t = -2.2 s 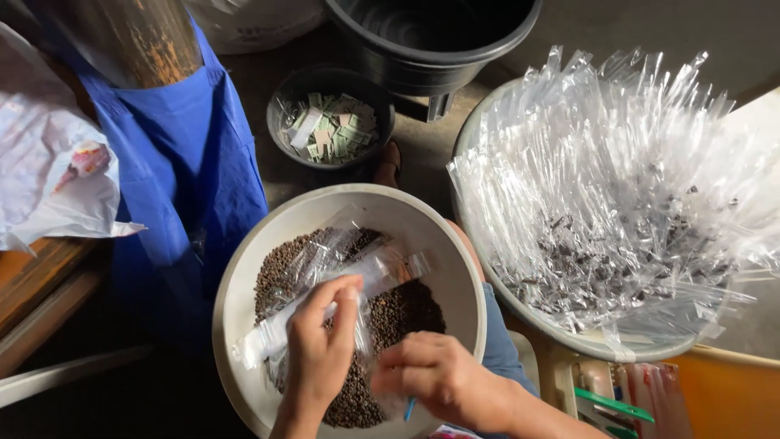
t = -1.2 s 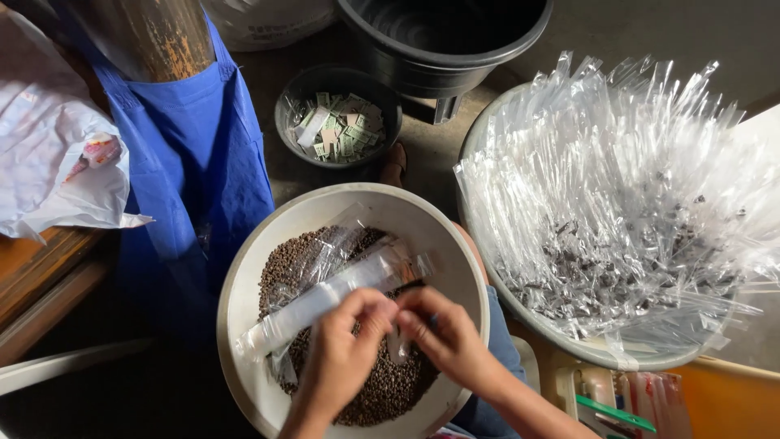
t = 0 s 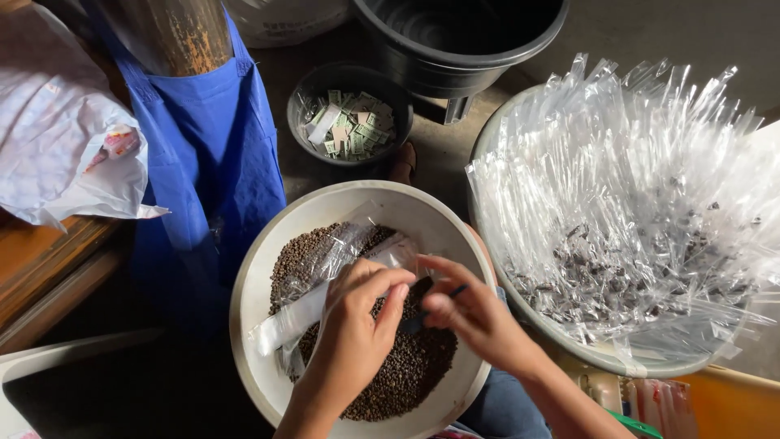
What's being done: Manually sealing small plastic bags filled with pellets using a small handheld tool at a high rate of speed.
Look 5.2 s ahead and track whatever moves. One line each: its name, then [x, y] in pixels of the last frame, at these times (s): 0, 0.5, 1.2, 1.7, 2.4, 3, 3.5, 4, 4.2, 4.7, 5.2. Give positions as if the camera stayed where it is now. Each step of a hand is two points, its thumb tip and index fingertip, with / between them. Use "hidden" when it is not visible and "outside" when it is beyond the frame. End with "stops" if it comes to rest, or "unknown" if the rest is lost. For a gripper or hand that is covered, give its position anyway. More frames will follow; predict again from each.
small blue spoon: [436, 307] [387, 314] hidden hidden hidden [425, 332] [472, 302] [513, 275] [510, 284] [413, 311] [414, 297]
narrow clear plastic bag: [408, 276] [336, 374] [363, 328] [395, 300] [376, 312] [380, 308] [575, 233] hidden hidden hidden hidden
narrow clear plastic bag: hidden hidden hidden hidden hidden hidden hidden [440, 281] [419, 300] [416, 351] [377, 370]
left hand: [406, 294]/[411, 284] [356, 416]/[289, 379] [388, 335]/[354, 316] [357, 292]/[361, 285] [375, 312]/[371, 298] [356, 291]/[358, 295] [434, 289]/[439, 270] [437, 311]/[445, 308] [440, 324]/[441, 330] [416, 374]/[409, 359] [399, 383]/[366, 377]
right hand: [434, 302]/[420, 266] [383, 329]/[385, 336] [377, 365]/[367, 344] [439, 324]/[431, 324] [390, 319]/[392, 324] [405, 335]/[405, 340] [577, 260]/[583, 256] [528, 271]/[515, 271] [524, 280]/[507, 279] [402, 337]/[392, 331] [409, 286]/[407, 312]

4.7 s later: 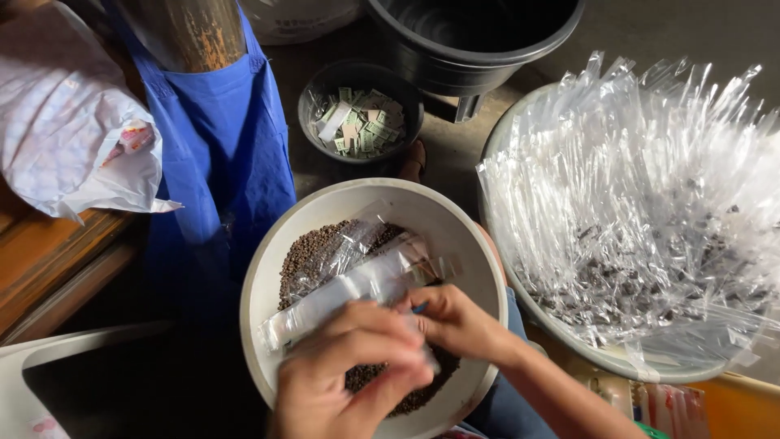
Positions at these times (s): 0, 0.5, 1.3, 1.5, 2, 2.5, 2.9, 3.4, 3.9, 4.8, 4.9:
small blue spoon: [418, 310] [419, 296] [498, 269] [525, 259] [477, 283] [444, 298] [420, 291] hidden hidden hidden hidden
narrow clear plastic bag: [422, 350] [383, 369] [396, 322] [454, 286] [425, 303] [419, 314] [415, 315] [425, 251] [590, 232] hidden hidden
narrow clear plastic bag: hidden hidden hidden hidden hidden hidden hidden hidden hidden [356, 366] [329, 383]
left hand: [422, 373]/[415, 357] [404, 381]/[371, 375] [427, 342]/[397, 298] [405, 323]/[428, 336] [404, 323]/[412, 308] [412, 332]/[409, 317] [412, 325]/[408, 319] [376, 208]/[376, 205] [369, 219]/[366, 205] [301, 417]/[292, 412] [342, 398]/[286, 370]
right hand: [407, 335]/[397, 330] [414, 284]/[412, 310] [406, 358]/[396, 328] [478, 273]/[477, 271] [426, 303]/[422, 303] [420, 316]/[417, 309] [419, 323]/[414, 300] [479, 311]/[477, 308] [593, 257]/[600, 251] [393, 313]/[388, 314] [388, 315]/[390, 325]

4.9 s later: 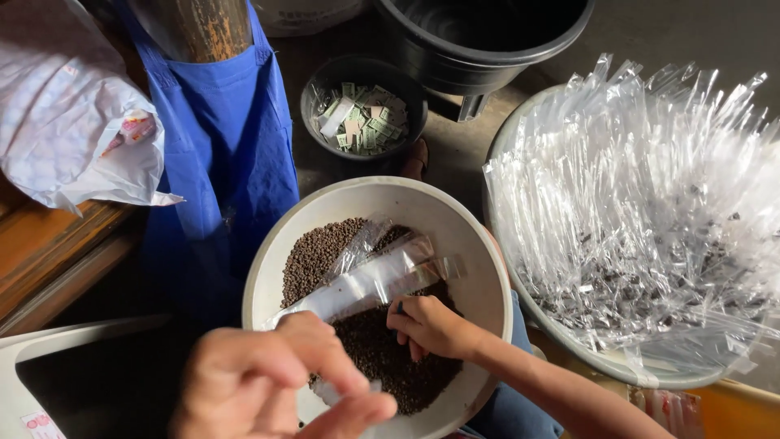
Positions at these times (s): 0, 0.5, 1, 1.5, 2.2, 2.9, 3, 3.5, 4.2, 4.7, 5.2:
small blue spoon: hidden [471, 291] [434, 314] [415, 326] [438, 282] [451, 330] [450, 334] [444, 355] [438, 379] [442, 314] [434, 362]
narrow clear plastic bag: [347, 390] [430, 370] [420, 359] [408, 337] [409, 377] [423, 367] [421, 355] [431, 319] [402, 339] [417, 336] [368, 327]
left hand: [359, 405]/[306, 377] [445, 358]/[414, 326] [421, 316]/[391, 278] [402, 319]/[397, 299] [411, 380]/[377, 369] [443, 364]/[415, 339] [434, 348]/[406, 323] [440, 355]/[419, 308] [406, 325]/[392, 302] [404, 351]/[400, 341] [328, 308]/[335, 301]
right hand: [396, 319]/[397, 328] [456, 301]/[444, 309] [409, 334]/[409, 324] [413, 318]/[397, 305] [437, 270]/[433, 293] [445, 334]/[447, 343] [474, 305]/[458, 312] [431, 316]/[427, 314] [425, 368]/[409, 363] [416, 342]/[412, 334] [414, 361]/[415, 363]

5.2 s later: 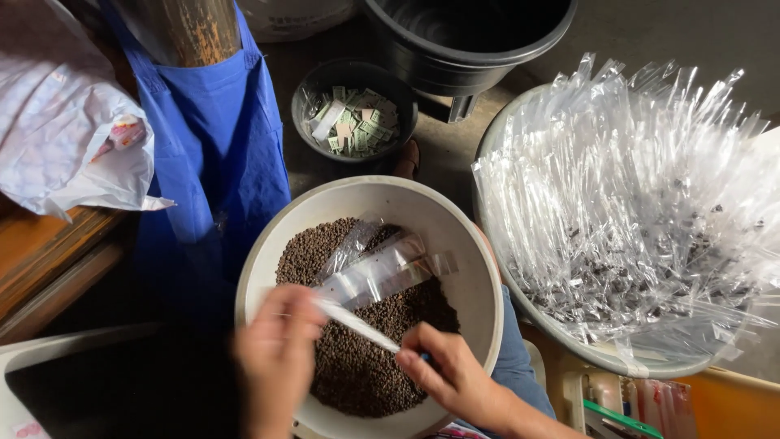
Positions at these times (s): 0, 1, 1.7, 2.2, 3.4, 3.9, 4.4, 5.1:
small blue spoon: [424, 357] hidden [468, 297] [429, 322] [402, 311] [398, 297] [454, 271] [435, 281]
narrow clear plastic bag: [356, 323] [498, 228] [488, 222] stops
narrow clear plastic bag: [396, 278] [346, 318] [407, 297] [405, 297] [397, 361] [353, 353] [394, 322] [396, 287]
left hand: [317, 306]/[325, 299] [423, 299]/[423, 307] [407, 304]/[404, 284] [399, 305]/[401, 297] [410, 382]/[400, 362] [375, 369]/[335, 366] [411, 333]/[387, 311] [366, 290]/[375, 283]
right hand: [404, 357]/[405, 359] [522, 257]/[530, 243] [472, 281]/[454, 293] [429, 310]/[418, 269] [385, 349]/[367, 341] [390, 291]/[390, 313] [439, 281]/[416, 284] [447, 308]/[447, 309]

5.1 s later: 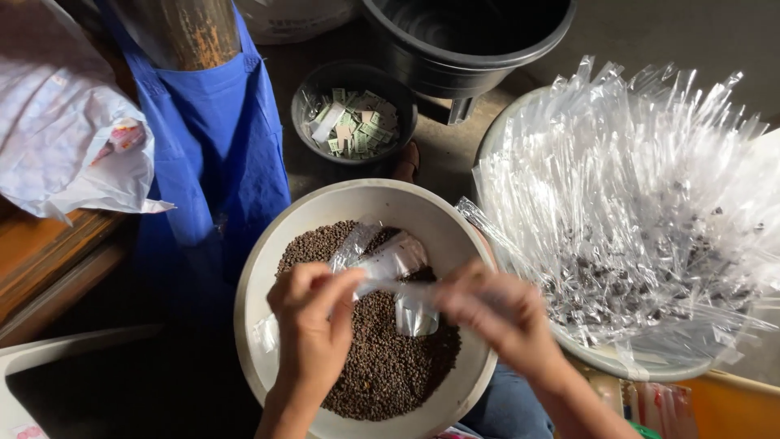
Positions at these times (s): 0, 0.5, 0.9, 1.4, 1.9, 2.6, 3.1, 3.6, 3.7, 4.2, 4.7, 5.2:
small blue spoon: [435, 282] [425, 287] [441, 331] [444, 356] [441, 312] [437, 262] [473, 257] [511, 252] [522, 256] [537, 270] [421, 320] [425, 282]
narrow clear plastic bag: [396, 288] [400, 301] [406, 335] [357, 300] [576, 244] hidden hidden hidden hidden hidden hidden hidden
narrow clear plastic bag: [417, 317] [417, 317] [417, 317] [417, 317] [417, 317] [327, 276] [342, 279] [386, 300] [386, 300] [355, 311] [409, 288] [390, 333]
left hand: [366, 290]/[375, 284] [387, 304]/[391, 299] [400, 320]/[394, 313] [308, 257]/[301, 253] [412, 273]/[396, 254] [206, 289]/[202, 275] [248, 305]/[240, 301] [279, 297]/[271, 283] [309, 291]/[301, 274] [430, 304]/[424, 314] [415, 287]/[417, 278] [395, 391]/[359, 373]
right hand: [447, 309]/[447, 310] [400, 296]/[410, 292] [426, 327]/[432, 349] [420, 352]/[424, 353] [581, 262]/[592, 253] [426, 277]/[424, 273] [418, 258]/[417, 231] [485, 253]/[477, 242] [497, 257]/[485, 247] [529, 258]/[500, 262] [420, 307]/[412, 263] [419, 298]/[416, 300]

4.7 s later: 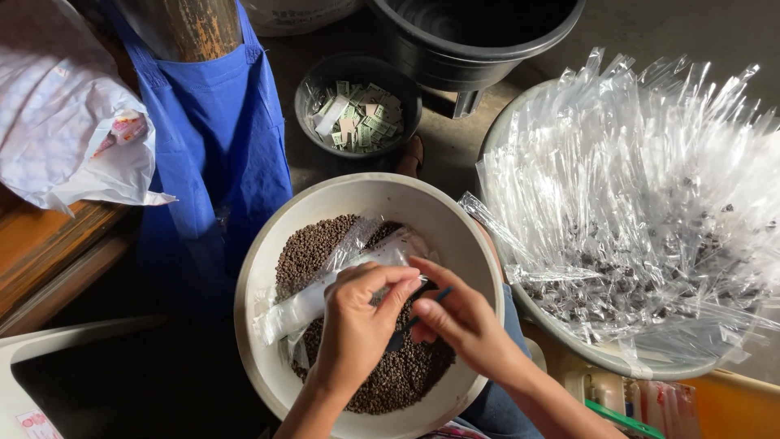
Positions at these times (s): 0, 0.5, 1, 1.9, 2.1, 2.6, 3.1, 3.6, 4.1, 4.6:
small blue spoon: [420, 317] [425, 279] [448, 276] [424, 372] [418, 396] [421, 286] [446, 320] [437, 354] [437, 335] [437, 317]
narrow clear plastic bag: [408, 285] [387, 329] [415, 363] [420, 286] [380, 335] [409, 317] [408, 327] [362, 297] [531, 245] [549, 277]
left hand: [415, 285]/[416, 276] [391, 389]/[354, 370] [437, 363]/[411, 347] [379, 299]/[382, 300] [370, 293]/[375, 271] [393, 304]/[406, 297] [399, 321]/[394, 311] [306, 255]/[309, 248] [423, 301]/[427, 292] [423, 301]/[422, 296]
right hand: [420, 305]/[412, 261] [420, 295]/[416, 297] [444, 269]/[441, 298] [469, 281]/[464, 289] [407, 377]/[389, 374] [406, 287]/[412, 294] [427, 326]/[421, 333] [415, 348]/[420, 357] [571, 267]/[579, 269] [446, 297]/[428, 282]

